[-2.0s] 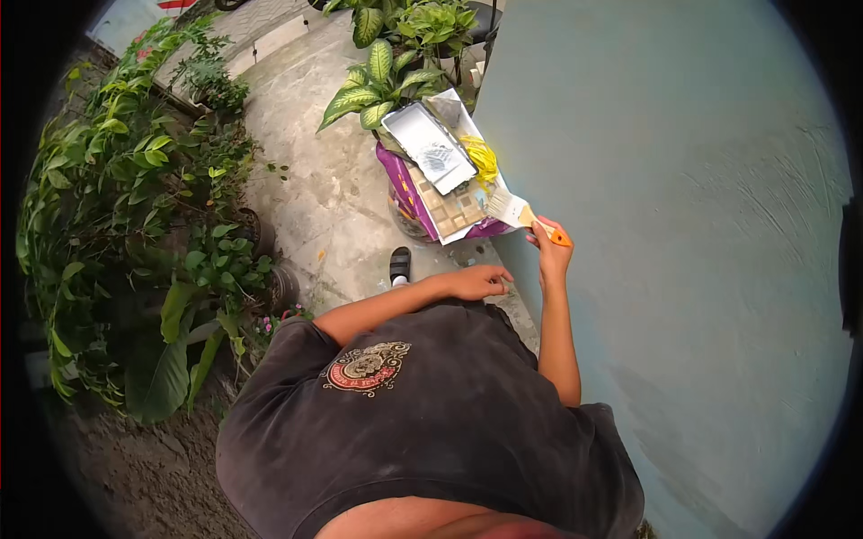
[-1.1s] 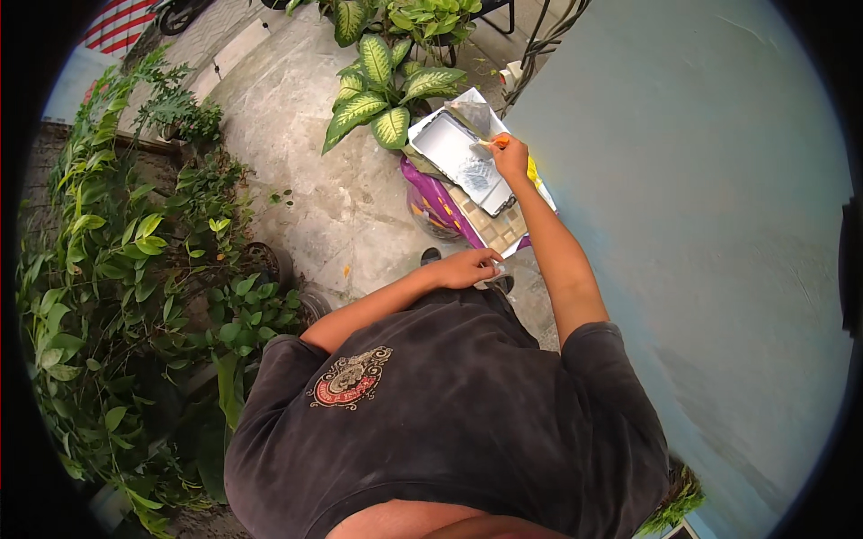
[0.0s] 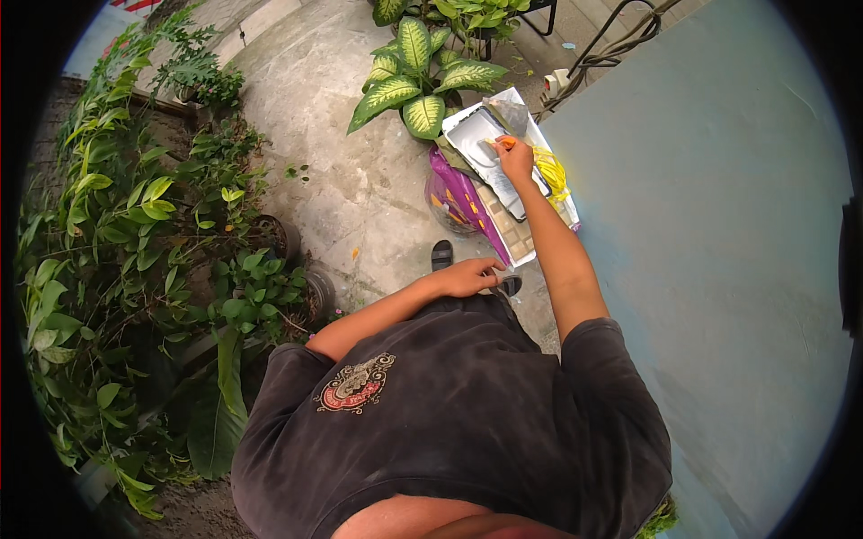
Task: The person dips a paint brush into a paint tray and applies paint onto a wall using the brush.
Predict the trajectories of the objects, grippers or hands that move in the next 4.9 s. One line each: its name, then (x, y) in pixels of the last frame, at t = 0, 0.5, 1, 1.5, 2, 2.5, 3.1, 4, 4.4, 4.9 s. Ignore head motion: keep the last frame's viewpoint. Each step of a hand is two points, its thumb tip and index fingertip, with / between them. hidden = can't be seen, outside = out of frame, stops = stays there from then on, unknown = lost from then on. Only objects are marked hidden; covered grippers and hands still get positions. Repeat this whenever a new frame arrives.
paint brush with orange-tipped handle: (495, 147) (528, 172) (527, 169) (507, 186) (537, 170) (524, 183) (538, 191) (541, 193) (564, 269) (599, 422)
left hand: (498, 281)/(503, 270) (500, 285)/(506, 274) (502, 293)/(507, 282) (500, 298)/(504, 287) (499, 292)/(506, 282) (502, 296)/(509, 286) (502, 293)/(507, 283) (508, 305)/(513, 295) (518, 323)/(525, 315) (519, 400)/(524, 397)
right hand: (495, 144)/(500, 141) (531, 167)/(532, 168) (527, 171)/(531, 169) (507, 189)/(510, 185) (537, 167)/(538, 167) (525, 180)/(528, 181) (539, 186)/(540, 186) (542, 192)/(544, 192) (576, 278)/(574, 275) (595, 437)/(597, 430)

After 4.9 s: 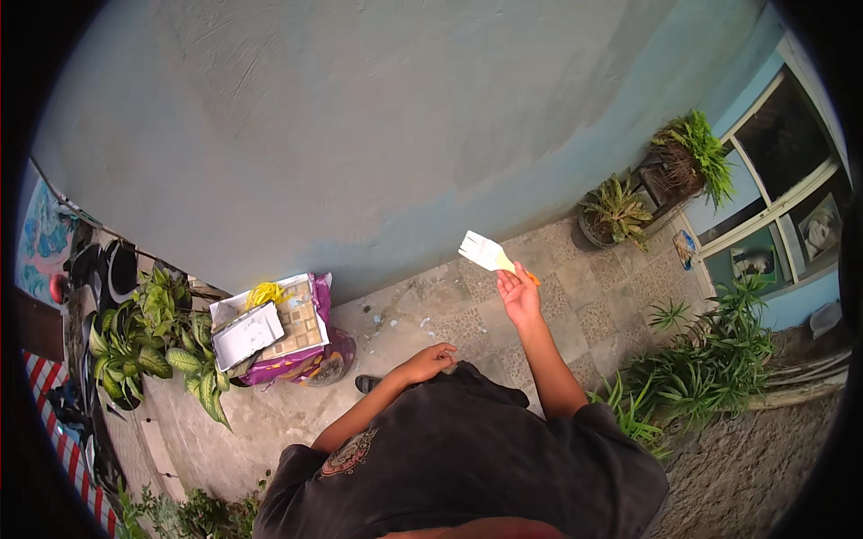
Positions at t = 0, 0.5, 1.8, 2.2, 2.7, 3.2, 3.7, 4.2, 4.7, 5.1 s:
paint brush with orange-tipped handle: (500, 261) (581, 292) (654, 205) (669, 111) (721, 10) hidden outside outside outside outside
left hand: (452, 360)/(457, 351) (484, 373)/(483, 371) (617, 205)/(616, 205) (641, 192)/(641, 190) (635, 167)/(635, 165) (625, 162)/(626, 162) (653, 149)/(652, 147) (653, 148)/(652, 146) (653, 149)/(652, 147) (659, 151)/(659, 150)
right hand: (519, 266)/(514, 262) (595, 303)/(591, 300) (665, 215)/(661, 212) (682, 119)/(675, 115) (731, 20)/(728, 18) unknown

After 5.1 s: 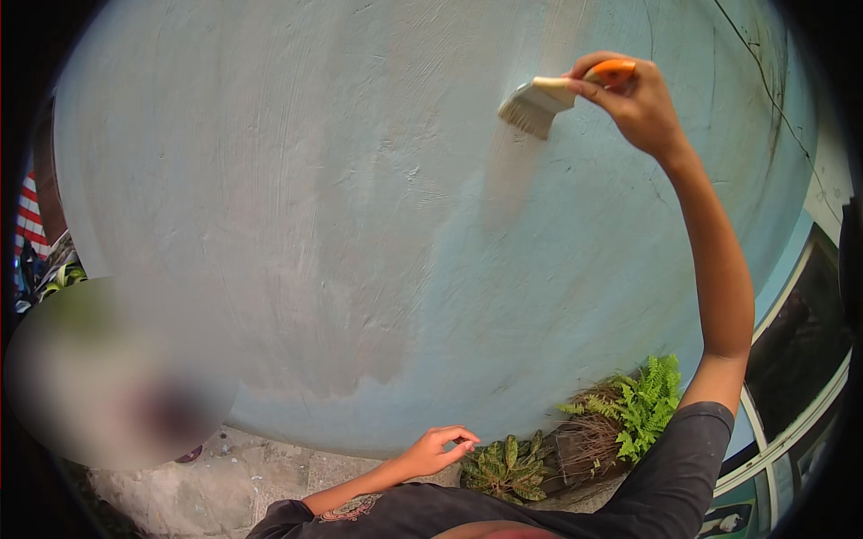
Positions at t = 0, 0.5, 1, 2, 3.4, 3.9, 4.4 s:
paint brush with orange-tipped handle: (560, 92) (476, 293) (483, 262) (497, 191) (475, 284) (417, 402) (414, 391)
left hand: (470, 446)/(476, 443) (466, 443)/(474, 440) (473, 443)/(479, 439) (473, 458)/(482, 452) (408, 495)/(415, 489) stops
right hand: (573, 87)/(572, 82) (483, 320)/(489, 318) outside (503, 209)/(500, 206) (474, 301)/(469, 295) (422, 414)/(418, 409) (419, 409)/(412, 404)

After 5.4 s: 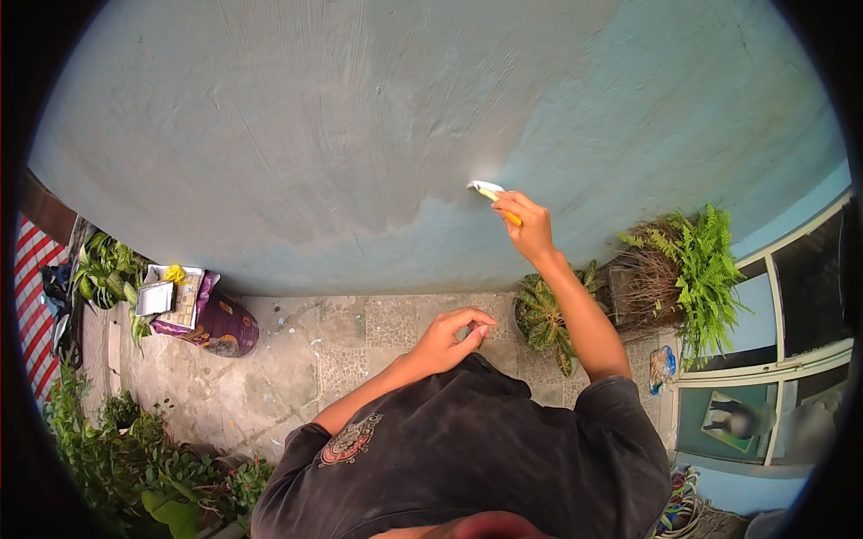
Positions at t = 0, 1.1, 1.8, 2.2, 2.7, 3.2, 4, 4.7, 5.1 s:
paint brush with orange-tipped handle: (495, 199) outside (596, 90) hidden outside hidden (550, 157) (615, 101) (521, 220)
left hand: (485, 331)/(492, 324) (481, 324)/(488, 316) (482, 320)/(490, 315) (486, 305)/(492, 298) (482, 303)/(488, 298) (484, 318)/(491, 312) (463, 316)/(471, 310) (455, 324)/(464, 317) (461, 323)/(468, 317)
right hand: (500, 212)/(497, 205) outside (608, 103)/(605, 98) unknown

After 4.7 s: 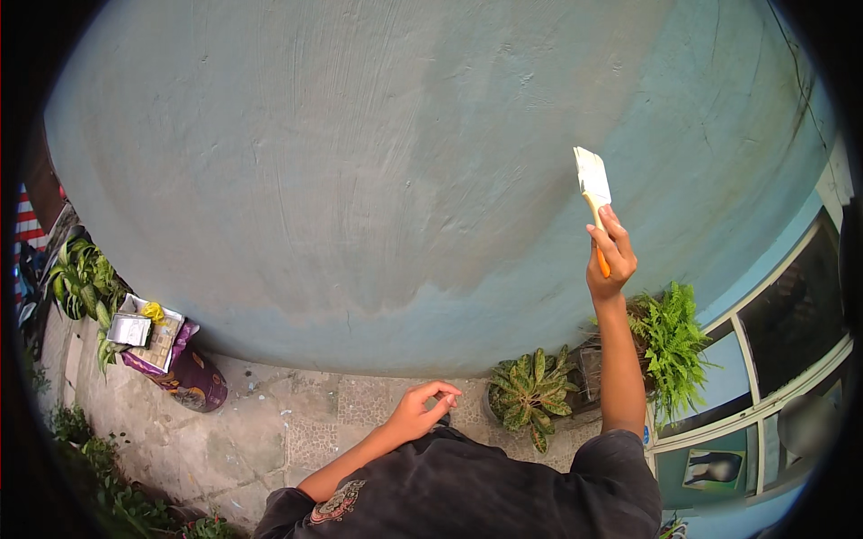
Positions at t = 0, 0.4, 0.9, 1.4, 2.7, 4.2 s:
paint brush with orange-tipped handle: (596, 206) (504, 309) (591, 232) (502, 323) (535, 265) hidden
left hand: (451, 399)/(458, 392) (457, 398)/(463, 393) (494, 397)/(497, 392) (525, 400)/(526, 396) (535, 373)/(536, 370) (495, 336)/(500, 333)
right hand: (595, 232)/(590, 227) (508, 327)/(502, 322) (590, 254)/(587, 250) (508, 339)/(501, 333) (543, 278)/(538, 275) unknown

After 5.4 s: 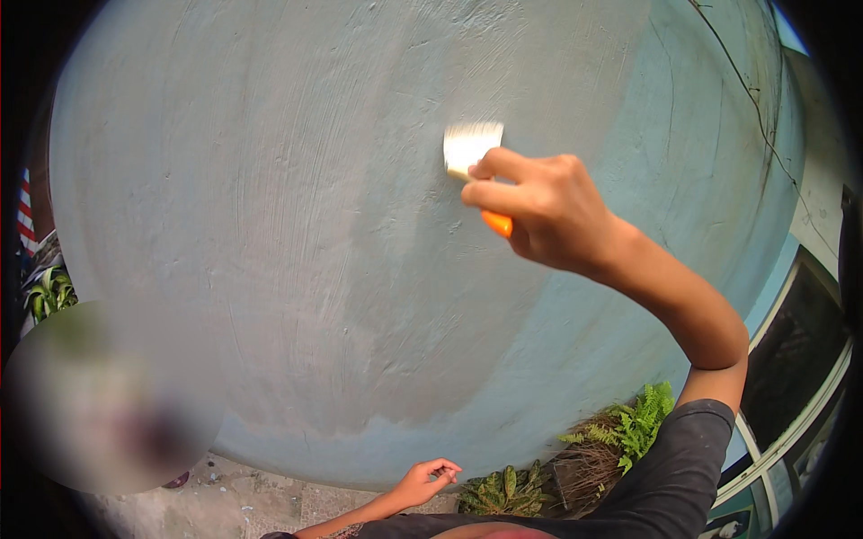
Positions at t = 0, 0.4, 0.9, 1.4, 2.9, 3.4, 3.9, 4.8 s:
paint brush with orange-tipped handle: (481, 172) (569, 50) (631, 82) hidden (585, 331) (553, 348) (525, 378) (663, 111)
left hand: (453, 473)/(459, 470) (464, 470)/(469, 467) (472, 470)/(478, 467) (479, 478)/(485, 476) outside/(655, 469) (587, 517)/(640, 450) (600, 486)/(641, 467) (539, 482)/(555, 472)
right hand: (492, 198)/(485, 201) (586, 35)/(584, 33) (635, 89)/(634, 89) (711, 28)/(709, 27) (575, 352)/(573, 352) (546, 368)/(544, 367) (530, 392)/(530, 387) (677, 123)/(675, 114)

